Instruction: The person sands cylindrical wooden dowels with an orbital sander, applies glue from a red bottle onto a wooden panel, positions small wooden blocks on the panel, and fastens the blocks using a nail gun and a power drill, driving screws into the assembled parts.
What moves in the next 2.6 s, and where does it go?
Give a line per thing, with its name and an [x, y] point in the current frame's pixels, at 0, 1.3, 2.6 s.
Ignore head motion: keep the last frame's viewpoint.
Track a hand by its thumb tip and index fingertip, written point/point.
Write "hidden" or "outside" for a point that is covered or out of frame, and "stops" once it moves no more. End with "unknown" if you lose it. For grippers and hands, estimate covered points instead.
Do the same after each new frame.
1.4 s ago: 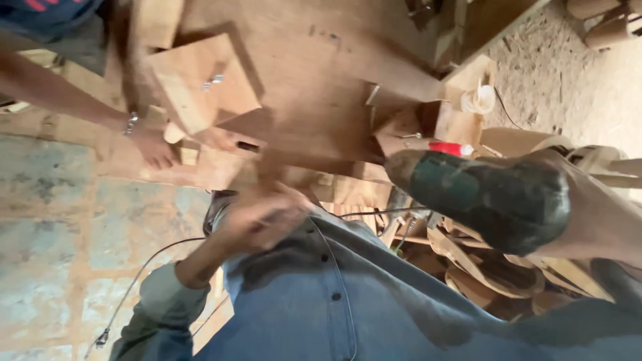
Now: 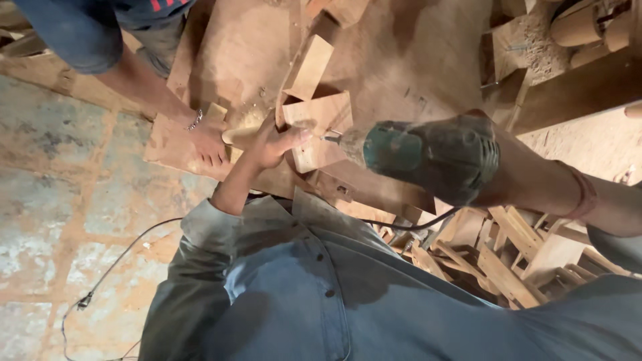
green corded power drill: [426, 158] [414, 162] [395, 170]
curved wooden panel assembly with blocks: [317, 126] [318, 128] [286, 137]
left hand: [306, 131]/[310, 109] [306, 132]/[312, 124] [273, 129]/[275, 119]
right hand: [439, 204]/[399, 154] [430, 209]/[388, 145] [427, 215]/[416, 175]

